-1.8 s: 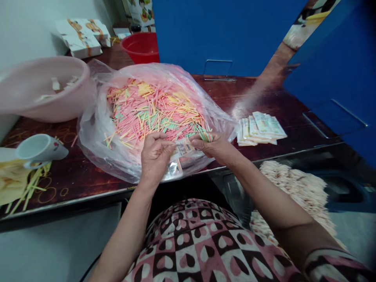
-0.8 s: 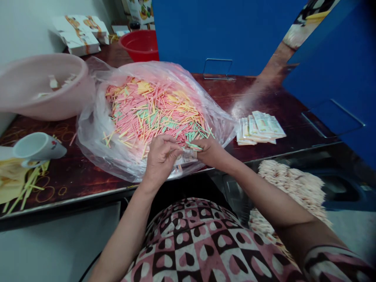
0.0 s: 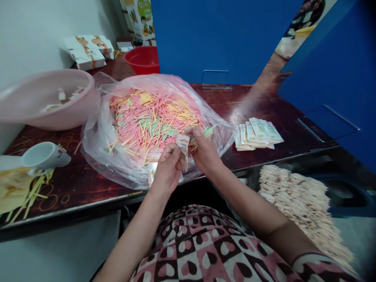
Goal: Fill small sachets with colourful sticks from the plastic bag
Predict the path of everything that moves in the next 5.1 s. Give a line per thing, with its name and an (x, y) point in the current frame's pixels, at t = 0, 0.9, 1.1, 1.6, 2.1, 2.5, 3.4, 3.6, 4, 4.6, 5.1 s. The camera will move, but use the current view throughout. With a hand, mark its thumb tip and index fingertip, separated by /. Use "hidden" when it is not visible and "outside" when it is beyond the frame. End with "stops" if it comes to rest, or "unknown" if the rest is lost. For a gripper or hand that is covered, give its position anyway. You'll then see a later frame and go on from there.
small clear printed sachet: (183, 149) (186, 154) (183, 155) (177, 150) (186, 151) (212, 140) (256, 130) stops
small clear printed sachet: hidden hidden hidden hidden hidden hidden (173, 168) (174, 164) (175, 167) (198, 170) (198, 171)
bunch of colourful sticks: (203, 136) (200, 137) (191, 142) (177, 151) (185, 153) (209, 144) hidden hidden hidden hidden hidden
left hand: (182, 146)/(179, 153) (180, 150)/(177, 154) (179, 150)/(177, 154) (170, 146)/(168, 148) (183, 151)/(171, 141) (184, 154)/(176, 144) (169, 161)/(168, 161) (169, 162)/(170, 156) (171, 169)/(173, 161) (193, 167)/(193, 170) (194, 168)/(195, 172)
right hand: (192, 125)/(184, 133) (192, 127)/(177, 139) (181, 134)/(173, 141) (182, 138)/(183, 132) (180, 147)/(184, 148) (215, 131)/(210, 127) (213, 140)/(208, 140) (173, 163)/(177, 164) (179, 166)/(180, 168) (204, 146)/(199, 146) (198, 146)/(193, 144)

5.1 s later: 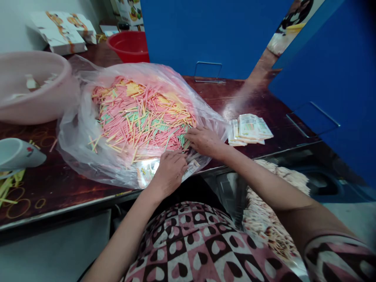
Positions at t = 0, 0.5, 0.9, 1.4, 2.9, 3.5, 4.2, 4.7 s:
small clear printed sachet: (191, 168) (191, 167) (191, 167) (191, 167) (193, 160) (187, 171) (181, 160) (175, 152)
bunch of colourful sticks: hidden hidden hidden (188, 141) (187, 141) (197, 144) (196, 139) (197, 136)
left hand: (186, 165)/(188, 169) (186, 165)/(186, 170) (187, 165)/(185, 170) (186, 166)/(185, 170) (187, 157)/(183, 163) (182, 168)/(182, 172) (177, 159)/(176, 161) (171, 151)/(167, 152)
right hand: (191, 142)/(186, 140) (188, 143)/(185, 145) (191, 144)/(186, 145) (192, 148)/(187, 146) (180, 140)/(185, 145) (197, 149)/(203, 143) (192, 139)/(205, 145) (193, 139)/(191, 143)

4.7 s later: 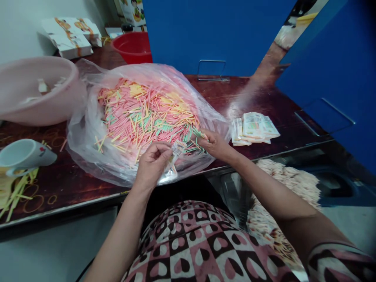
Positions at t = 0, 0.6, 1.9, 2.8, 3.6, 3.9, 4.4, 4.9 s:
small clear printed sachet: (177, 152) (177, 151) (180, 153) (182, 146) (264, 122) (253, 125) stops
bunch of colourful sticks: (199, 136) (200, 139) (191, 138) (181, 149) hidden hidden hidden hidden
left hand: (173, 151)/(169, 152) (170, 152)/(168, 153) (180, 153)/(173, 154) (184, 150)/(175, 142) (165, 164)/(164, 161) (162, 161)/(162, 163) (170, 159)/(166, 149) (172, 158)/(174, 155)
right hand: (194, 139)/(193, 143) (190, 141)/(185, 145) (181, 132)/(163, 142) (180, 139)/(186, 148) (263, 121)/(265, 119) (252, 119)/(247, 113) (171, 159)/(173, 163) (171, 154)/(181, 162)

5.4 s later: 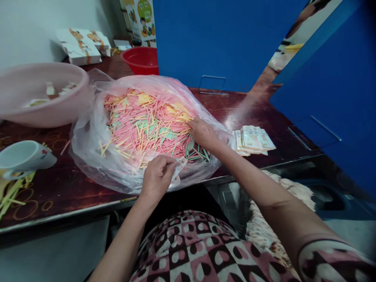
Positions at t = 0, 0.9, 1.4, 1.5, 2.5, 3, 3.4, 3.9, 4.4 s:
small clear printed sachet: (178, 167) (179, 167) (178, 165) (180, 167) (188, 168) (186, 171) stops
bunch of colourful sticks: hidden hidden (191, 119) (195, 118) (205, 137) (197, 150) (197, 152) (197, 152) hidden
left hand: (175, 163)/(176, 166) (175, 163)/(176, 166) (175, 163)/(175, 165) (177, 164)/(176, 167) (183, 166)/(183, 168) (181, 170)/(182, 170) stops
right hand: (193, 128)/(187, 127) (189, 129)/(183, 130) (189, 120)/(188, 121) (191, 120)/(191, 124) (206, 135)/(206, 142) (190, 158)/(198, 148) (197, 154)/(197, 152) (199, 156)/(198, 151) unknown

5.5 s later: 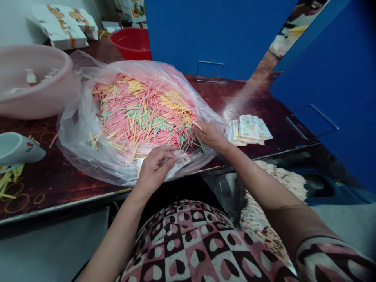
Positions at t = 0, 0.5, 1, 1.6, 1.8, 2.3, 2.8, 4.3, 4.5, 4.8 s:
small clear printed sachet: (182, 160) (194, 158) (179, 147) (180, 146) (182, 146) (185, 148) (186, 152) (247, 119) (263, 118) (253, 125)
bunch of colourful sticks: (197, 128) (193, 136) (201, 135) (194, 148) (226, 121) (212, 127) (197, 136) (247, 123) (262, 120) hidden
left hand: (177, 159)/(175, 161) (191, 152)/(190, 157) (177, 145)/(168, 146) (177, 147)/(173, 148) (179, 146)/(171, 146) (183, 147)/(174, 148) (187, 146)/(176, 149) unknown
right hand: (191, 128)/(193, 136) (183, 138)/(188, 142) (190, 131)/(193, 143) (179, 151)/(185, 153) (215, 107)/(194, 118) (218, 108)/(183, 117) (182, 132)/(165, 136) (253, 112)/(248, 117) (268, 110)/(263, 116) (256, 119)/(257, 114)

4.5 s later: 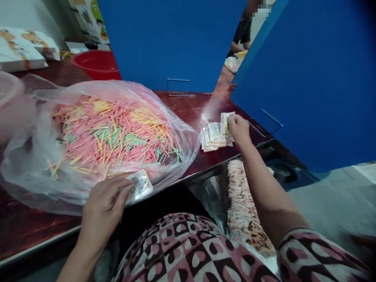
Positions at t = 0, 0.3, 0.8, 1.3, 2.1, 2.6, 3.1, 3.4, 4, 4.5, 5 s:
small clear printed sachet: (227, 125) (222, 131) stops
small clear printed sachet: (139, 184) (141, 182) (144, 177) (147, 177) (152, 171) (153, 172) (146, 170) (143, 168) (143, 168) (141, 170) (146, 167)
bunch of colourful sticks: hidden hidden hidden hidden hidden (164, 135) (166, 133) (163, 139) (164, 133) (150, 149) (148, 162)
left hand: (132, 186)/(134, 184) (136, 180)/(137, 179) (138, 177)/(140, 177) (146, 178)/(144, 168) (148, 173)/(150, 175) (146, 172)/(149, 174) (141, 168)/(139, 169) (136, 166)/(133, 167) (140, 167)/(133, 169) (141, 164)/(134, 166) (146, 162)/(140, 163)
right hand: (229, 118)/(227, 123) (223, 126)/(223, 121) (139, 176)/(148, 179) (147, 177)/(151, 179) (172, 139)/(164, 134) (167, 142)/(161, 142) (163, 135)/(164, 140) (158, 142)/(157, 143) (158, 131)/(153, 135) (144, 149)/(138, 154) (146, 143)/(133, 155)

